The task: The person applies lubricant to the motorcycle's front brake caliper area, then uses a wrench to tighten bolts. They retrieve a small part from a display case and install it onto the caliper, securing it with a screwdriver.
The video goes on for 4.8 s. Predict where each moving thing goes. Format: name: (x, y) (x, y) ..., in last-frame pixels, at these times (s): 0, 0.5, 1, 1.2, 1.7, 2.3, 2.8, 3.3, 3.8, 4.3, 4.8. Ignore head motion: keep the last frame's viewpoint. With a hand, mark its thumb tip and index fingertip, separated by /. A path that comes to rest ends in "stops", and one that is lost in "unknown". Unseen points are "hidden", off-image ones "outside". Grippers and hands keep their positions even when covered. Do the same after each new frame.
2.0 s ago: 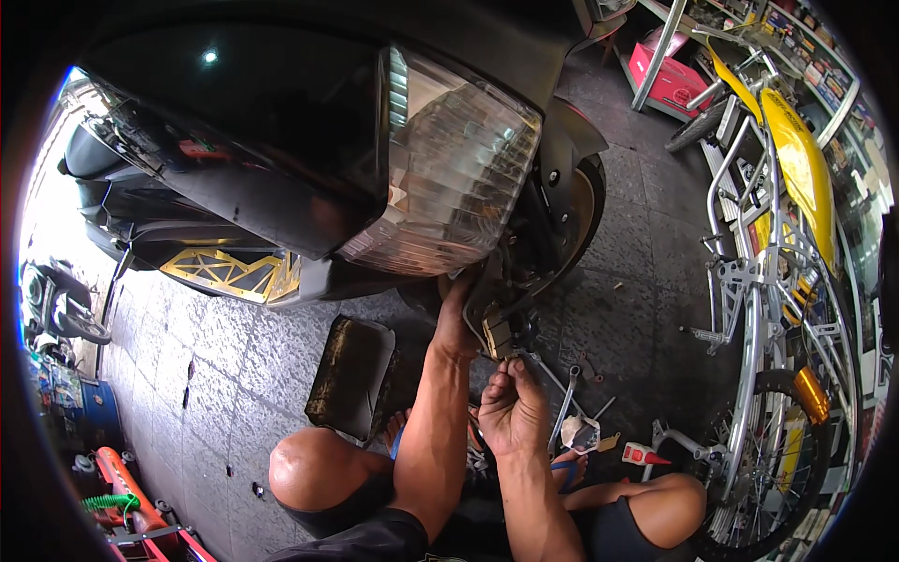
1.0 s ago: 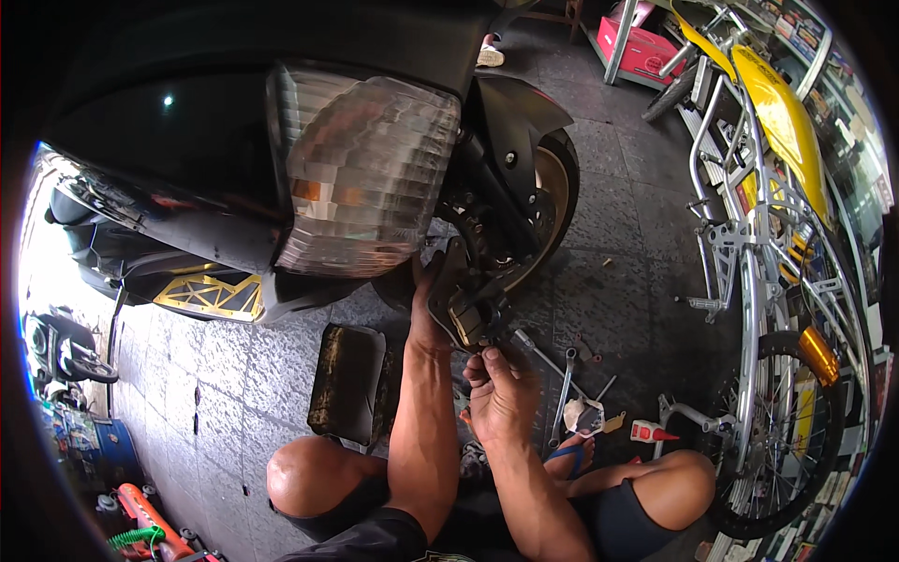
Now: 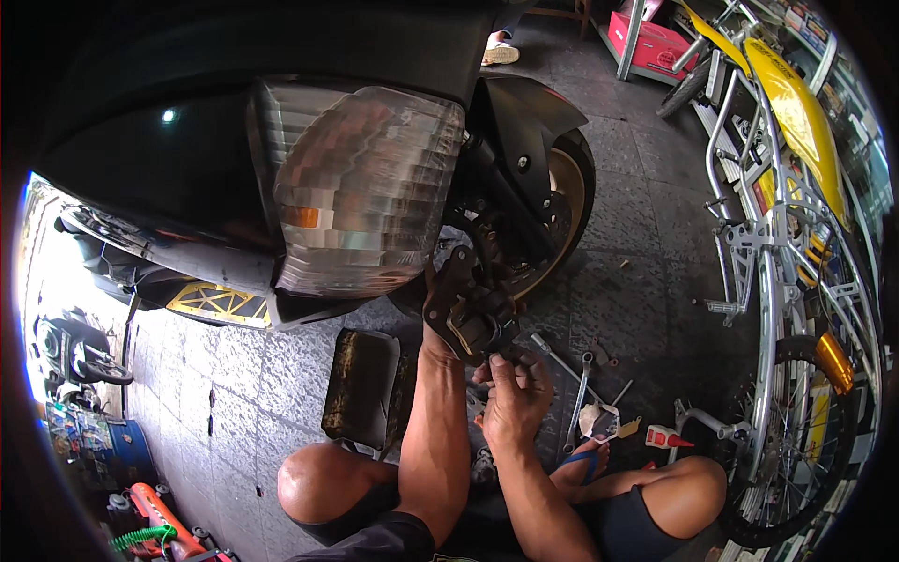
black brake caliper: (471, 312) (473, 306) (482, 307) (488, 306) (502, 303) (516, 298) (508, 298) (512, 298) (518, 296) (536, 270) (561, 267)
left hand: (447, 265)/(496, 259) (444, 260)/(503, 247) (429, 263)/(500, 244) (452, 264)/(505, 248) (469, 247)/(501, 241) (479, 241)/(488, 234) (479, 245)/(490, 239) (484, 242)/(498, 245) (478, 231)/(508, 239) (546, 402)/(544, 390) (519, 324)/(513, 321)
right hand: (494, 358)/(500, 352) (497, 353)/(501, 337) (509, 350)/(506, 340) (516, 347)/(514, 343) (560, 338)/(559, 298) (537, 335)/(538, 292) (515, 429)/(535, 433) (507, 411)/(517, 414) (519, 338)/(534, 286) (569, 315)/(554, 296) (586, 314)/(569, 296)

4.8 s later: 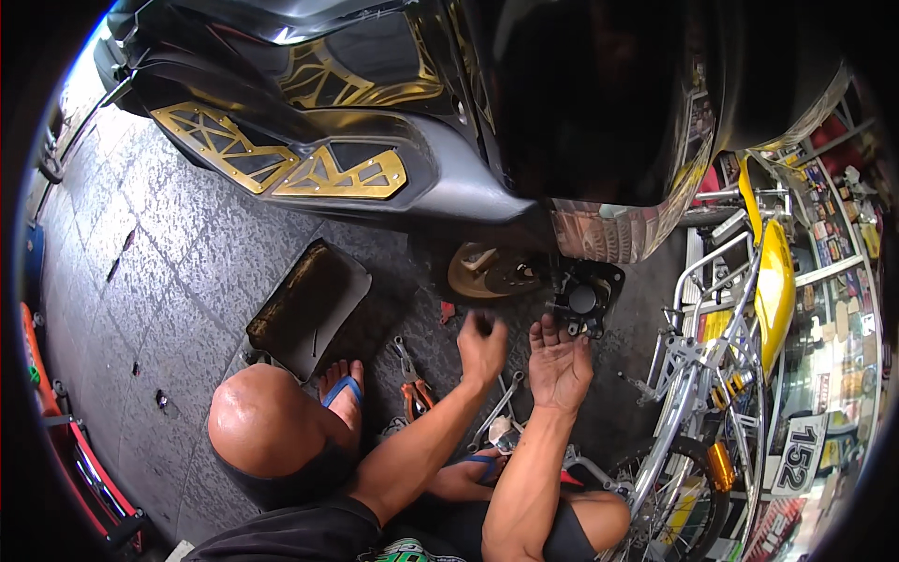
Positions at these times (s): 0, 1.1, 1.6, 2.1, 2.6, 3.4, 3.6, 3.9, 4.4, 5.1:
black brake caliper: (584, 296) (579, 296) (580, 295) (577, 296) (552, 294) (528, 295) (519, 292) (526, 297) (525, 290) (516, 300)
left hand: (498, 320)/(491, 316) (547, 323)/(537, 311) (554, 327)/(545, 320) (557, 325)/(546, 322) (514, 263)/(510, 252) (533, 237)/(559, 251) (534, 238)/(556, 252) (546, 243)/(565, 260) (543, 230)/(563, 243) (534, 242)/(552, 257)
right hand: (587, 341)/(578, 321) (582, 334)/(582, 304) (577, 335)/(584, 305) (577, 336)/(581, 302) (554, 334)/(576, 301) (530, 350)/(552, 307) (534, 358)/(562, 316) (474, 387)/(479, 377) (380, 445)/(386, 443) (505, 440)/(508, 445)

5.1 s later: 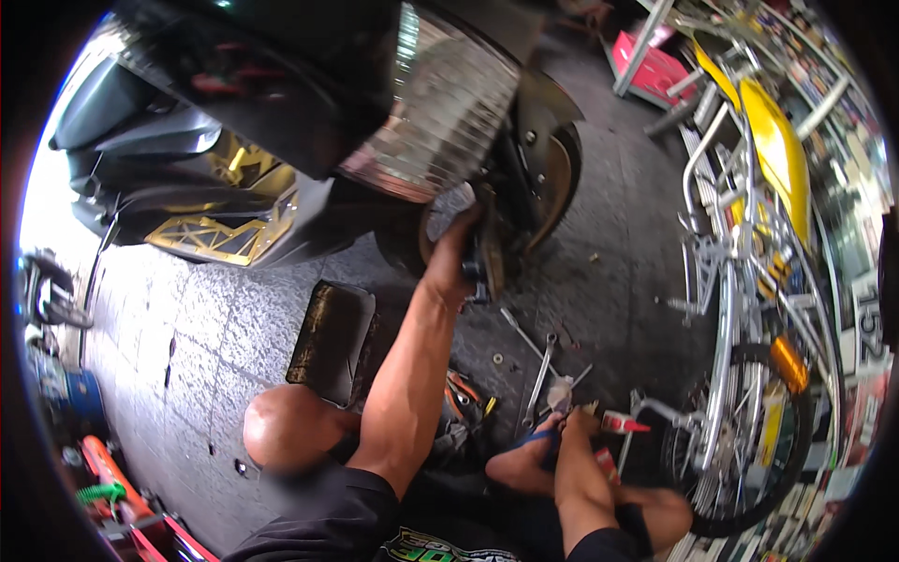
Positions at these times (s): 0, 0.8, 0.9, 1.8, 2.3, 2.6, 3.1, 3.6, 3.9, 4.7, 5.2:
black brake caliper: (485, 264) (492, 260) (491, 261) (488, 260) (482, 258) (484, 260) (484, 270) (495, 262) (498, 262) stops
brass-backed brake pad: hidden (612, 285) (610, 281) (554, 348) (512, 405) stops
dark brake pad: hidden hidden hidden hidden hidden (521, 378) (526, 373) (565, 250) (525, 234) (526, 241) (518, 241)
left hand: (475, 204)/(503, 210) (486, 202)/(512, 214) (487, 202)/(512, 213) (495, 210)/(516, 217) (484, 206)/(508, 214) (484, 209)/(507, 218) (486, 214)/(504, 214) (491, 220)/(510, 222) (493, 226)/(510, 222) stops
right hand: (575, 407)/(580, 411) (630, 292)/(626, 287) (631, 290)/(625, 283) (559, 355)/(558, 357) (525, 392)/(529, 391) (515, 377)/(521, 374) (524, 367)/(529, 369) (560, 256)/(560, 246) (525, 236)/(525, 229) (530, 246)/(528, 238) (521, 246)/(519, 237)

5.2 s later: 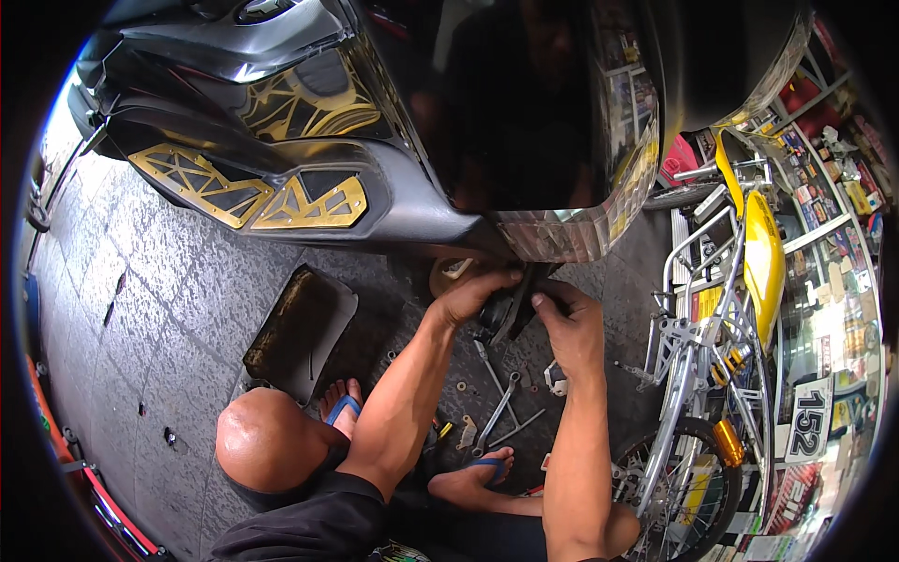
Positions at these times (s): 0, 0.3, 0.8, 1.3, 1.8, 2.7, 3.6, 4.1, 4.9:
black brake caliper: (508, 306) (509, 308) (509, 305) (507, 301) (506, 300) (504, 300) (507, 290) (510, 285) (506, 270)
left hand: (514, 274)/(526, 266) (514, 274)/(527, 270) (511, 275)/(525, 269) (517, 283)/(514, 265) (514, 297)/(516, 268) (510, 288)/(514, 262) (512, 295)/(511, 261) (521, 297)/(514, 253) (514, 292)/(506, 254)
right hand: (539, 298)/(536, 288) (542, 304)/(541, 283) (541, 299)/(541, 286) (535, 304)/(534, 290) (532, 306)/(540, 285) (535, 306)/(534, 285) (531, 302)/(536, 294) (532, 293)/(528, 295) (463, 425)/(477, 426)

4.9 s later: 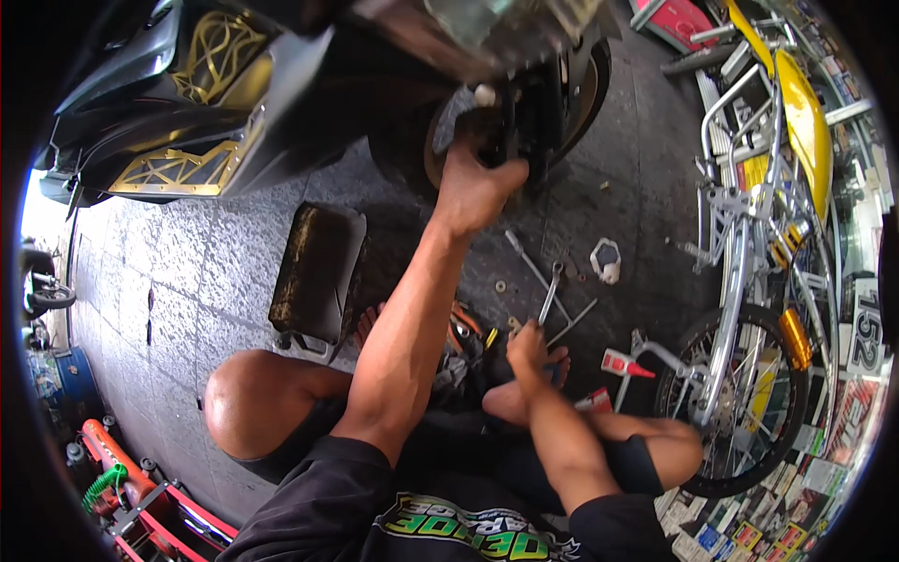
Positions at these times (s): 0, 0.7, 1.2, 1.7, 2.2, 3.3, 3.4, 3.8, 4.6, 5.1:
black brake caliper: (508, 140) (506, 157) (515, 155) (514, 158) (514, 156) (511, 153) (510, 153) (508, 152) (513, 139) (523, 142)
brass-backed brake pad: (514, 330) (579, 246) (553, 183) (544, 170) (578, 180) (556, 172) (558, 171) (555, 164) (563, 157) (569, 168)
right hand: (514, 330)/(528, 329) (579, 245)/(573, 245) (560, 196)/(553, 177) (538, 193)/(546, 174) (555, 186)/(561, 168) (550, 185)/(546, 156) (552, 185)/(548, 158) (550, 179)/(546, 159) (557, 171)/(553, 154) (561, 183)/(571, 162)

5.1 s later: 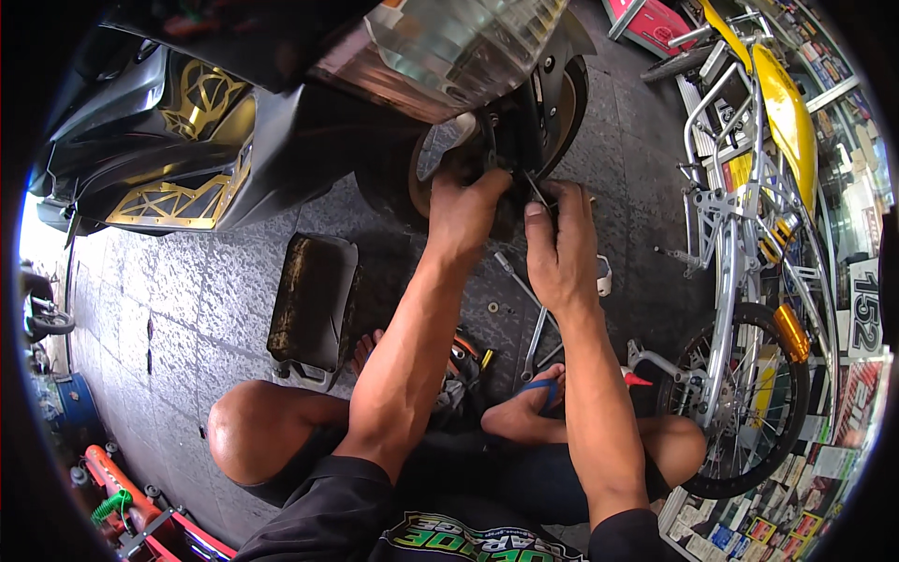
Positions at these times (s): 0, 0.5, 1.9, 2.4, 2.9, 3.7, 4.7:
black brake caliper: (499, 166) (497, 166) (503, 164) (505, 184) (506, 181) (505, 183) (504, 175)
brass-backed brake pad: (537, 192) (522, 196) (524, 211) (534, 203) (527, 195) (527, 194) hidden
left hand: (502, 172)/(495, 151) (503, 174)/(494, 152) (505, 176)/(494, 155) (494, 181)/(488, 142) (503, 183)/(481, 142) stops
right hand: (537, 204)/(546, 183) (522, 218)/(535, 190) (518, 224)/(529, 178) (526, 224)/(531, 184) (527, 211)/(531, 181) (521, 209)/(527, 182) (519, 193)/(522, 173)

